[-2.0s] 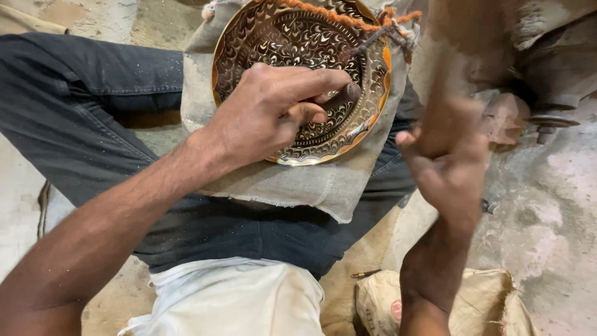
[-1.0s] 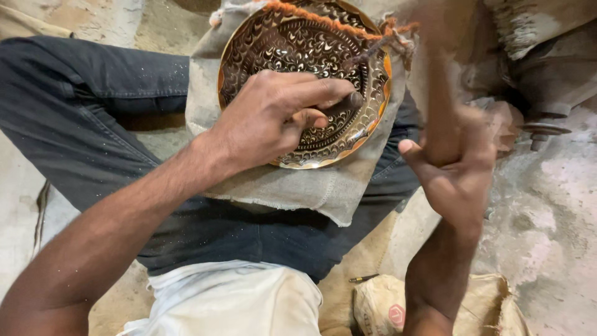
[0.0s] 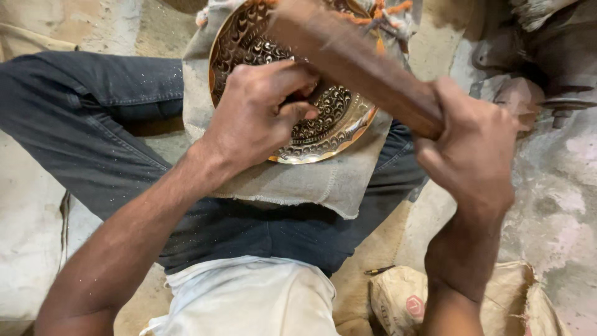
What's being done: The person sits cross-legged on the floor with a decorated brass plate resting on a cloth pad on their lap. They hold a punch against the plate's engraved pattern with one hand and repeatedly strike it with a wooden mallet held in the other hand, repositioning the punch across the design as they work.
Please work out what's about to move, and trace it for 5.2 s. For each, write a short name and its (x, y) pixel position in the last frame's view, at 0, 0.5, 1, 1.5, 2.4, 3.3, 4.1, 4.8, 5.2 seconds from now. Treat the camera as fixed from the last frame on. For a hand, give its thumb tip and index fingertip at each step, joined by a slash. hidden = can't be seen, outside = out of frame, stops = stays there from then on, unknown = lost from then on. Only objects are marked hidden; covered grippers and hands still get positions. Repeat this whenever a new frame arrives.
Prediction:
wooden mallet stick: (364, 67) (372, 56) (451, 43) (458, 46) (449, 67) (377, 127) (390, 138) (368, 144) (382, 136)
metal punch: (312, 91) (317, 83) (319, 79) (319, 79) (277, 62) (304, 99) stops
left hand: (312, 108)/(318, 77) (312, 98)/(323, 58) (308, 95)/(323, 57) (304, 93)/(323, 60) (293, 93)/(302, 49) (292, 113)/(308, 84) (284, 113)/(306, 84) (283, 110)/(311, 86) (277, 101)/(310, 80)
right hand: (427, 117)/(431, 100) (431, 100)/(442, 58) (414, 102)/(427, 92) (419, 109)/(423, 96) (396, 154)/(428, 122) (376, 206)/(392, 179) (373, 209)/(386, 183) (377, 213)/(387, 187) (378, 208)/(389, 188)

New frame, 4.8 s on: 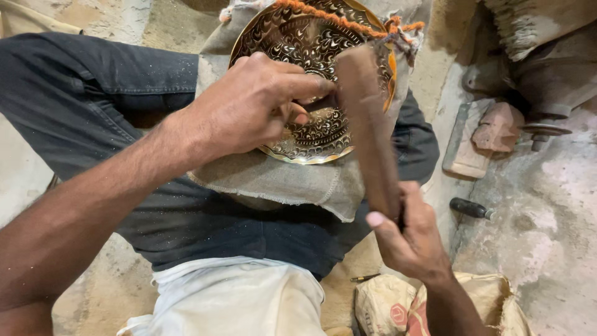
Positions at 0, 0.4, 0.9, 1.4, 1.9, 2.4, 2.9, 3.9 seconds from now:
wooden mallet stick: (373, 149) (386, 143) (417, 163) (355, 196) (371, 209) (395, 231) (378, 214) (373, 210)
metal punch: (322, 102) (324, 99) (333, 120) (333, 144) (334, 137) (339, 133) stops
left hand: (302, 110)/(332, 90) (297, 101)/(331, 84) (309, 111)/(352, 110) (315, 138)/(347, 141) (320, 134)/(335, 136) (316, 129)/(356, 127) (320, 126)/(358, 127) (318, 118)/(361, 129)
right hand: (379, 214)/(388, 191) (379, 210)/(390, 192) (376, 225)/(384, 208) (313, 241)/(326, 224) (329, 247)/(338, 228) (327, 245)/(342, 225) (329, 248)/(334, 234) (324, 248)/(332, 241)

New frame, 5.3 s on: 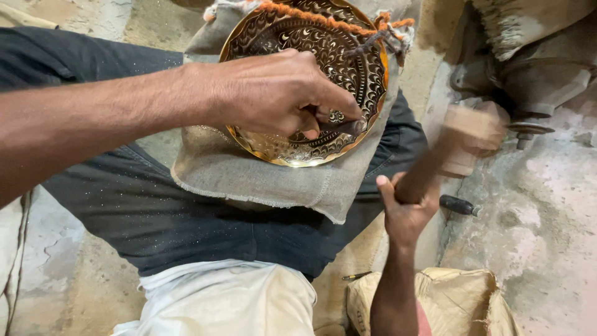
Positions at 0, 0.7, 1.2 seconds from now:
wooden mallet stick: (438, 157) (430, 169) (392, 157)
right hand: (380, 178)/(404, 177) (367, 179)/(391, 179) (366, 178)/(384, 177)

